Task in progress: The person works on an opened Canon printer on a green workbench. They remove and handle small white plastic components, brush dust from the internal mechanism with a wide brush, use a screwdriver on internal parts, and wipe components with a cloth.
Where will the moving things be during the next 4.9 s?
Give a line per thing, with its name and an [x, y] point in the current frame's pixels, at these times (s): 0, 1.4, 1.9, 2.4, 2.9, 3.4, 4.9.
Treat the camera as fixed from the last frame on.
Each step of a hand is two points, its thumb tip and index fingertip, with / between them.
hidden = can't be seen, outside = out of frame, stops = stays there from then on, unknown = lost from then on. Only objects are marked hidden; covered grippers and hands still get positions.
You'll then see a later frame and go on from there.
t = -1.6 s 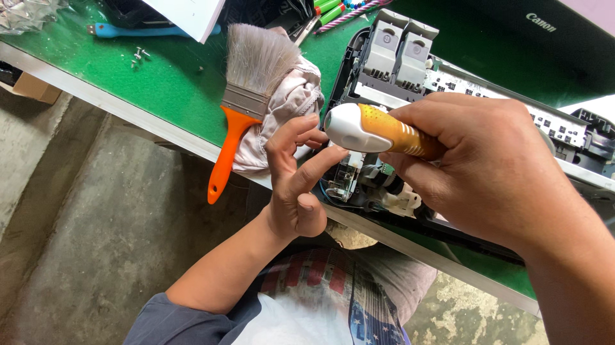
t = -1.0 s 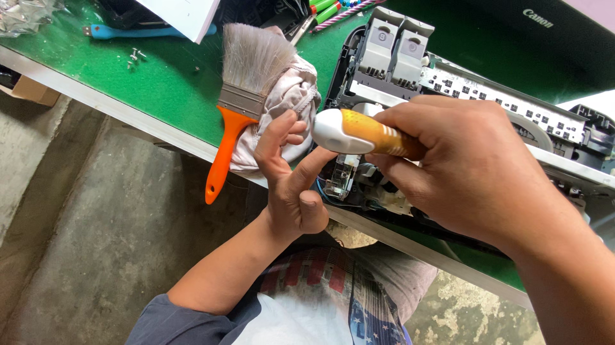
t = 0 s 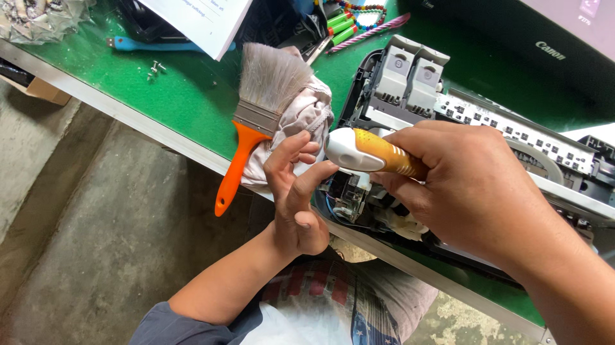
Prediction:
orange and white screwdriver: [377, 153] [492, 142] [506, 88] [525, 104] [544, 125] [545, 138] [534, 117]
left hand: [303, 217]/[329, 162] [281, 223]/[265, 214] [217, 92]/[212, 82] [293, 152]/[298, 145] [325, 178]/[311, 146] [330, 174]/[308, 142] [348, 182]/[313, 161]
right hand: [378, 182]/[389, 164] [485, 141]/[464, 110] [586, 79]/[552, 64] [598, 110]/[561, 98] outside/[594, 105] outside/[581, 135] outside/[584, 125]

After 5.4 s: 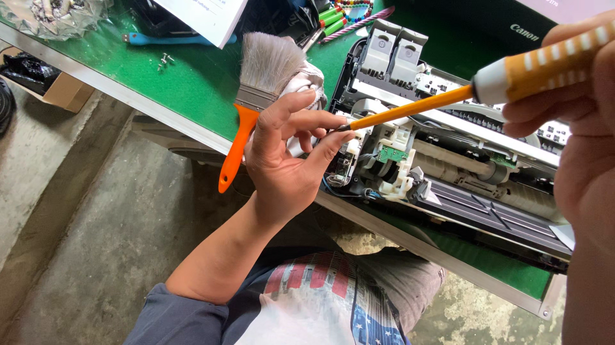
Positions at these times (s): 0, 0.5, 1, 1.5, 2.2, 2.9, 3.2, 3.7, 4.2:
orange and white screwdriver: [500, 81] [498, 82] [481, 87] [473, 85] [457, 76] [420, 70] [409, 72] [391, 75] [400, 64]
left hand: [345, 133]/[309, 97] [344, 129]/[310, 94] [348, 127]/[320, 97] [349, 127]/[322, 93] [307, 130]/[321, 110] [293, 137]/[313, 116] [298, 139]/[313, 117] [364, 178]/[354, 147] [363, 189]/[358, 158]
right hand: [611, 71]/[559, 70] [601, 79]/[552, 66] [564, 97]/[535, 76] [532, 79]/[503, 79] [499, 64]/[485, 71] [442, 52]/[448, 59] [430, 53]/[434, 60] [409, 60]/[416, 71] [438, 33]/[443, 57]

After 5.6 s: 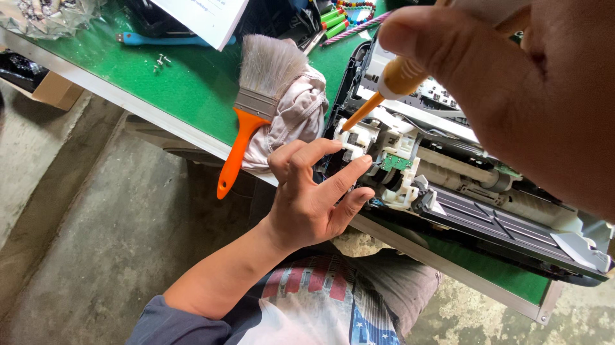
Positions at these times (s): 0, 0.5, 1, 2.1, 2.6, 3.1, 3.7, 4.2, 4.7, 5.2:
orange and white screwdriver: [402, 77] [441, 37] [457, 29] [427, 62] [434, 51] [433, 50] [432, 63] [429, 65] [453, 63] [446, 66]
left hand: [369, 191]/[364, 161] [367, 191]/[365, 162] [364, 188]/[364, 159] [359, 199]/[365, 160] [337, 215]/[361, 158] [324, 195]/[343, 151] [338, 150]/[339, 123] stops
right hand: [433, 64]/[432, 80] [395, 103]/[413, 53] [407, 92]/[417, 58] [382, 113]/[391, 101] [399, 89]/[410, 99] [418, 90]/[425, 50] [415, 91]/[412, 76] [409, 94]/[415, 45] [406, 99]/[401, 43] [414, 95]/[417, 47]

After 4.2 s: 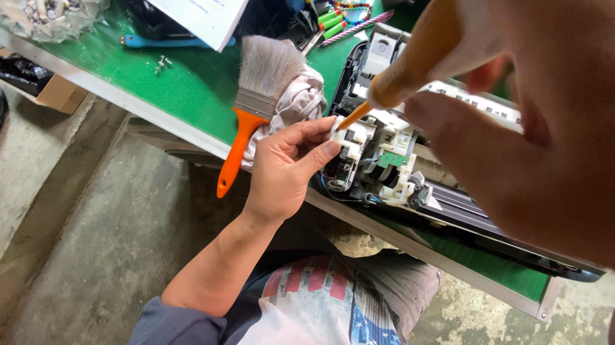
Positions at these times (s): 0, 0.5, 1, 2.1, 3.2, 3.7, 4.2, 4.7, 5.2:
orange and white screwdriver: [418, 59] [439, 56] [434, 60] [385, 85] outside [608, 125] [594, 166] [587, 185] [589, 193]
left hand: [334, 147]/[336, 120] [335, 149]/[337, 122] [335, 147]/[337, 122] [329, 148]/[335, 127] [336, 146]/[339, 118] [355, 190]/[364, 138] [354, 184]/[364, 140] [346, 201]/[360, 150] [344, 190]/[359, 144]
right hand: [399, 88]/[405, 41] [396, 92]/[390, 38] [404, 89]/[406, 43] [382, 100]/[391, 43] [586, 210]/outside unknown

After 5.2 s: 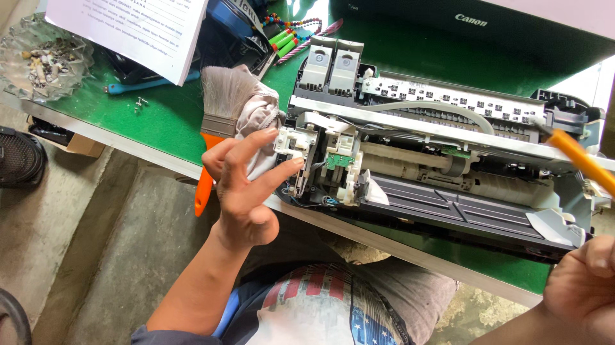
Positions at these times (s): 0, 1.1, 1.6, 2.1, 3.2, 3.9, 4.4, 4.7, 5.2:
orange and white screwdriver: [586, 163] hidden hidden hidden [431, 192] [462, 193] [559, 236] [564, 242] [601, 299]
crumpled whitish cloth: [258, 115] [255, 108] [258, 118] [265, 119] [268, 119] [268, 117] [250, 122] [224, 92] [200, 42]
left hand: [261, 207]/[293, 157] [248, 137]/[238, 127] [255, 147]/[242, 140] [259, 149]/[247, 135] [255, 150]/[254, 126] [257, 145]/[249, 118] [244, 129]/[234, 118] [211, 97]/[210, 85] [185, 75]/[186, 67]
right hand: outside outside/[610, 304] outside [558, 272]/[570, 258] [444, 219]/[438, 171] [471, 221]/[472, 174] [544, 267]/[573, 229] [541, 267]/[559, 232] [612, 282]/[603, 263]

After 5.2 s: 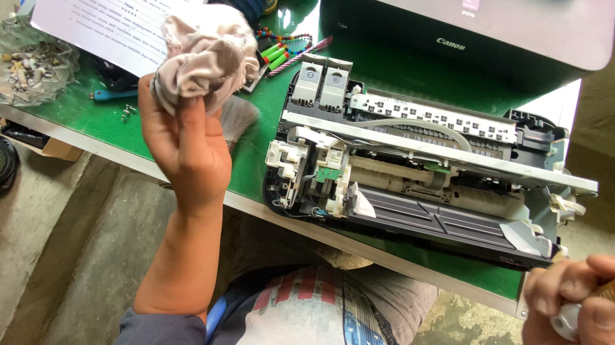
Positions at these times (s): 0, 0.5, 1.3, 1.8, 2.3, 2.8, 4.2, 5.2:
orange and white screwdriver: [581, 311] [451, 100] [343, 26] [420, 94] [589, 146] hidden [604, 233] hidden
crumpled whitish cloth: [207, 59] [350, 102] [320, 58] [386, 115] [545, 160] [614, 192] [258, 169] [258, 169]
left hand: [193, 94]/[194, 86] [338, 168]/[325, 147] [244, 179]/[244, 172] [245, 179]/[247, 172] [244, 179]/[246, 170] [245, 223]/[230, 195] [197, 212]/[176, 203] [296, 273]/[301, 279]
right hand: [591, 296]/[583, 277] [386, 178]/[396, 73] [358, 76]/[355, 58] [414, 129]/[445, 111] [566, 188]/[602, 173] outside [552, 224]/[575, 237] [540, 256]/[564, 247]

